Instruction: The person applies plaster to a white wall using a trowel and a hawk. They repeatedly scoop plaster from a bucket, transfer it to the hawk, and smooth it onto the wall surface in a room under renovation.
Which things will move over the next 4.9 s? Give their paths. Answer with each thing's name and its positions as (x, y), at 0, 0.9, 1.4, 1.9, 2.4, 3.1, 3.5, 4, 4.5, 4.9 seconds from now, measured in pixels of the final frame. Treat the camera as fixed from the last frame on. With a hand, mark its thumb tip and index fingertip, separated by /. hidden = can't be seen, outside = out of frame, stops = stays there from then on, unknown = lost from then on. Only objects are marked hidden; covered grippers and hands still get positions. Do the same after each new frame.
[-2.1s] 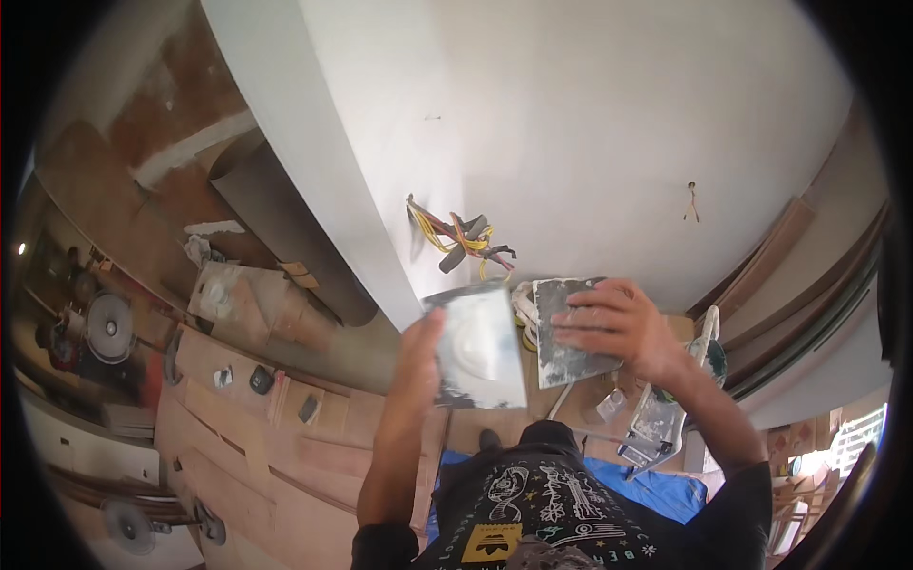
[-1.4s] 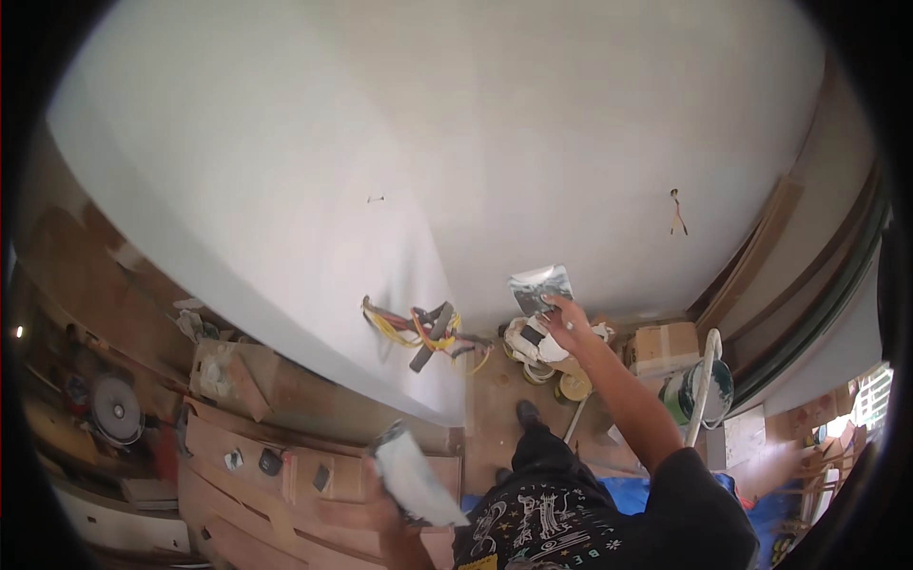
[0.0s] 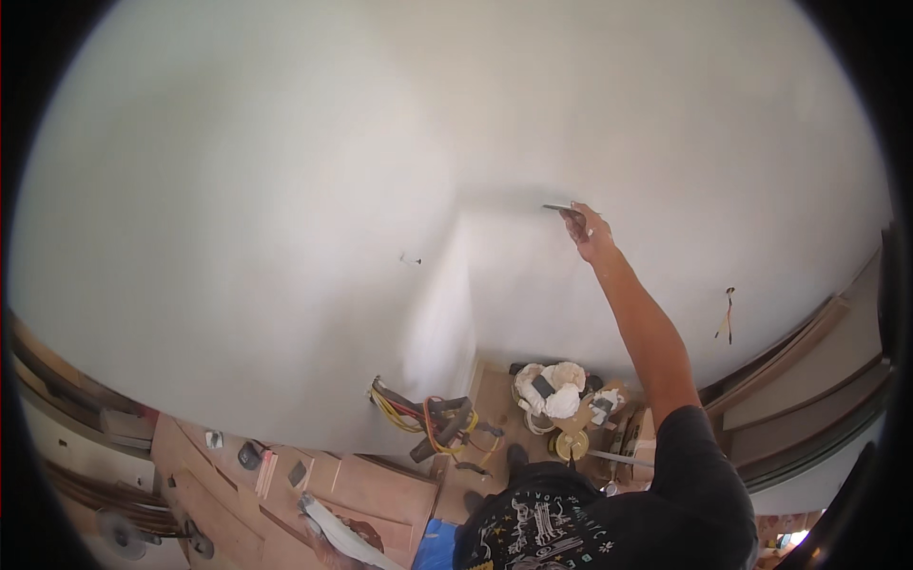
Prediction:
wide metal plate heaped with white plaster (hawk): hidden hidden (490, 413) (541, 336) (502, 355) (406, 487) (411, 493) (420, 477) (451, 460) (481, 428)
small dark metal plastering scraper (trowel): (564, 209) (593, 29) (634, 26) (598, 316) (590, 356) (541, 292) (539, 275) (556, 196) (574, 67) outside
right hand: (575, 205)/(572, 209) (610, 13)/(603, 24) (649, 26)/(638, 27) (612, 344)/(587, 310) (613, 364)/(577, 357) (541, 297)/(544, 295) (543, 272)/(542, 272) (567, 188)/(564, 192) (586, 50)/(582, 63) outside

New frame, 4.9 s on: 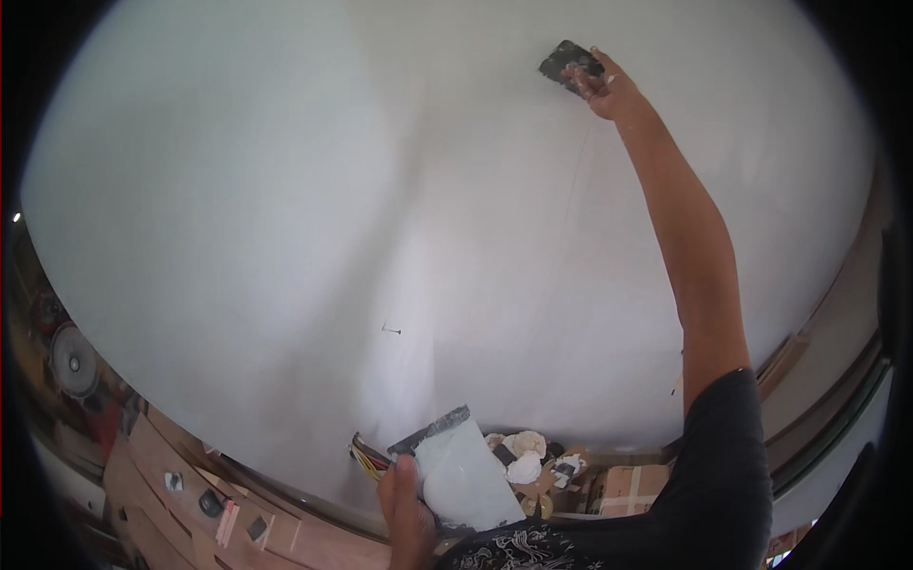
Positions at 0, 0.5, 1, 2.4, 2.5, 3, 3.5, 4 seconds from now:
wide metal plate heaped with white plaster (hawk): (458, 475) (504, 415) (499, 467) (483, 487) (488, 486) (487, 484) (480, 484) (488, 460)
small dark metal plastering scraper (trowel): (571, 66) (597, 270) (573, 383) (516, 272) (539, 247) (530, 357) (529, 335) (576, 208)
left hand: (397, 458)/(423, 447) (457, 396)/(491, 386) (450, 442)/(480, 434) (427, 474)/(455, 462) (430, 470)/(458, 458) (428, 468)/(459, 459) (422, 469)/(453, 457) (437, 443)/(462, 428)
right hand: (592, 53)/(579, 68) (599, 306)/(599, 292) (574, 400)/(573, 389) (533, 266)/(523, 268) (557, 242)/(543, 244) (536, 362)/(535, 359) (538, 332)/(534, 334) (592, 200)/(581, 206)

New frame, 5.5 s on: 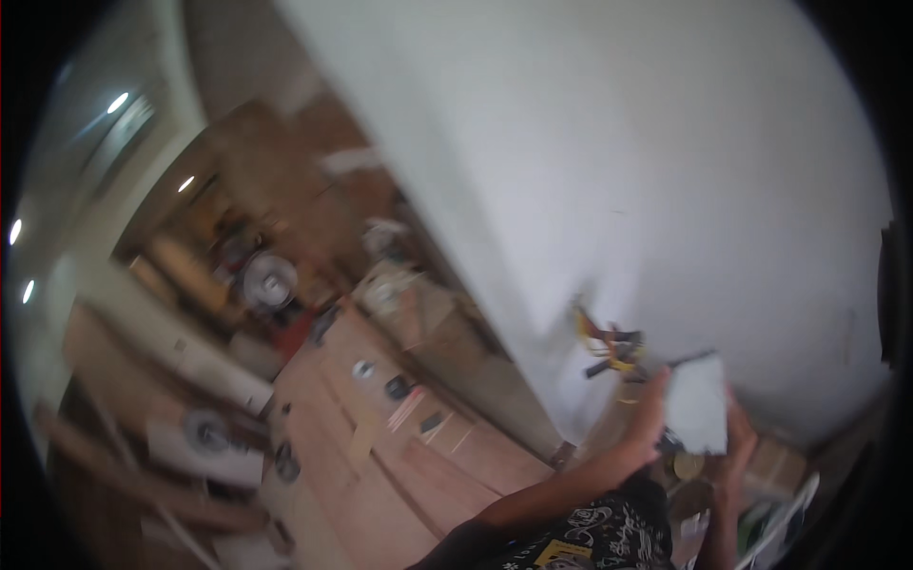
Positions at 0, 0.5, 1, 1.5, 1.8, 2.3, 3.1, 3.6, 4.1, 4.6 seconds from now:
wide metal plate heaped with white plaster (hawk): (696, 403) (700, 433) (564, 481) (461, 406) (478, 417) (426, 435) (490, 454) (466, 457) (461, 477) (463, 484)
small dark metal plastering scraper (trowel): hidden hidden (715, 417) (436, 448) (441, 450) (493, 427) (486, 388) (477, 475) (588, 428) (595, 439)
left hand: (666, 366)/(683, 375) (672, 398)/(688, 405) (510, 461)/(551, 448) (397, 471)/(445, 422) (402, 469)/(443, 425) (398, 455)/(408, 425) (470, 465)/(465, 434) (436, 459)/(460, 441) (421, 479)/(445, 455) (425, 484)/(446, 463)
right hand: (712, 425)/(725, 394) (722, 448)/(724, 433) (724, 423)/(734, 395) (448, 449)/(446, 418) (447, 455)/(448, 429) (508, 431)/(512, 389) (498, 395)/(510, 356) (510, 480)/(477, 477) (598, 438)/(600, 427) (606, 450)/(609, 434)

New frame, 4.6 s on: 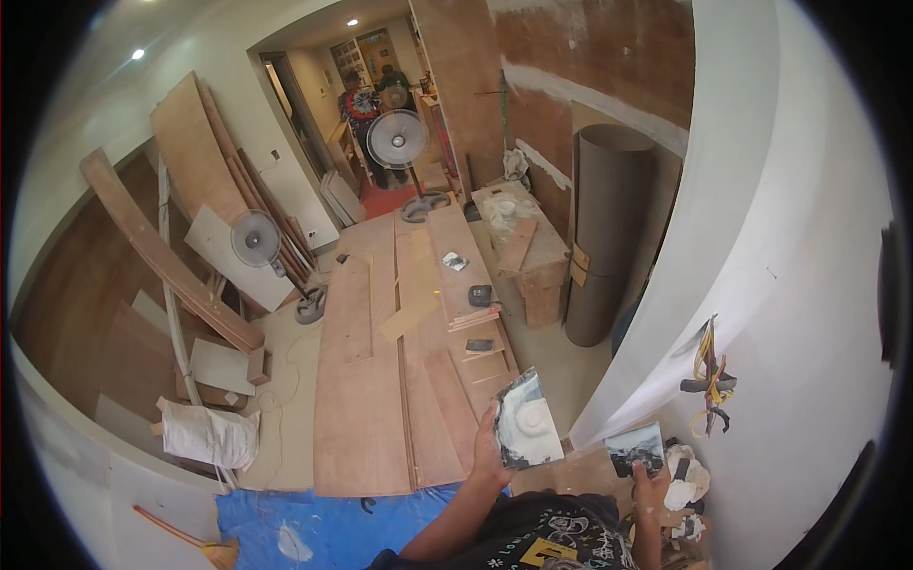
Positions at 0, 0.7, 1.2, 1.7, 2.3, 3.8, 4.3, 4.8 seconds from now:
wide metal plate heaped with white plaster (hawk): (526, 422) (540, 428) (551, 433) (560, 433) (558, 432) (551, 433) (460, 476) (449, 513)
small dark metal plastering scraper (trowel): (635, 450) (638, 457) (639, 463) (640, 464) (637, 465) (620, 455) (549, 420) (547, 436)
left hand: (494, 401)/(520, 392) (509, 403)/(535, 398) (521, 406)/(548, 405) (533, 407)/(558, 406) (532, 406)/(560, 405) (519, 409)/(548, 407) (416, 476)/(443, 457) (408, 527)/(427, 501)
right hand: (638, 466)/(646, 454) (640, 466)/(650, 456) (643, 472)/(654, 464) (643, 474)/(656, 461) (642, 472)/(653, 461) (624, 464)/(630, 453) (565, 429)/(565, 428) (528, 431)/(525, 424)

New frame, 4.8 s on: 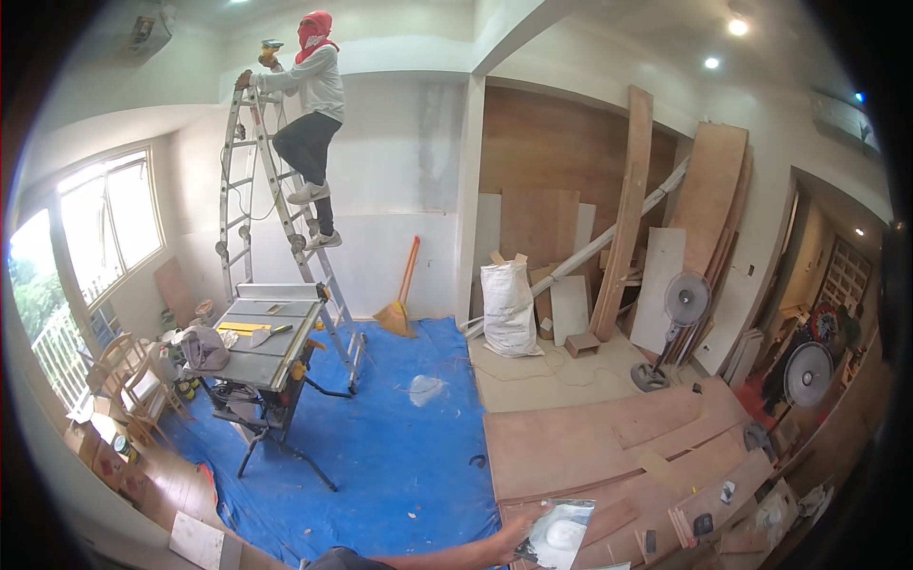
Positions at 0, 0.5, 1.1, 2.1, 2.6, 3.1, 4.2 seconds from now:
wide metal plate heaped with white plaster (hawk): (558, 534) (572, 545) outside outside outside outside outside
left hand: (547, 505)/(566, 517) (586, 520)/(592, 538) outside outside outside unknown

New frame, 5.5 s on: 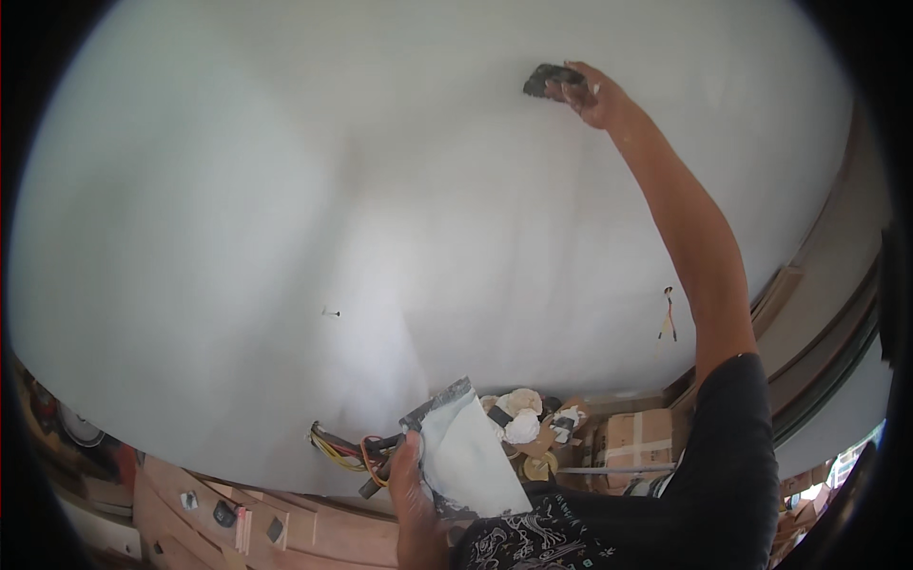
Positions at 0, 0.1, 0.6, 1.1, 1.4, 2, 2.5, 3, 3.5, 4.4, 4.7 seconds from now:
wide metal plate heaped with white plaster (hawk): (465, 453) (471, 444) (472, 397) (468, 395) (446, 417) (421, 464) (444, 450) (448, 449) (465, 416) (400, 478) (397, 487)
small dark metal plastering scraper (trowel): (553, 81) (553, 61) (564, 208) (549, 357) (536, 371) (558, 329) (562, 295) (580, 288) (536, 400) (518, 341) (513, 328)
left hand: (408, 436)/(424, 416) (417, 427)/(437, 407) (436, 386)/(462, 373) (436, 362)/(460, 357) (408, 386)/(427, 385) (385, 442)/(394, 432) (408, 426)/(412, 419) (405, 431)/(429, 416) (435, 384)/(456, 386) (345, 464)/(356, 451) (350, 475)/(361, 465)
right hand: (567, 63)/(560, 76) (567, 42)/(560, 55) (570, 230)/(566, 225) (559, 387)/(535, 369) (548, 382)/(527, 379) (562, 330)/(564, 329) (571, 286)/(570, 289) (584, 288)/(582, 286) (561, 412)/(523, 406) (520, 348)/(522, 345) (513, 331)/(516, 330)

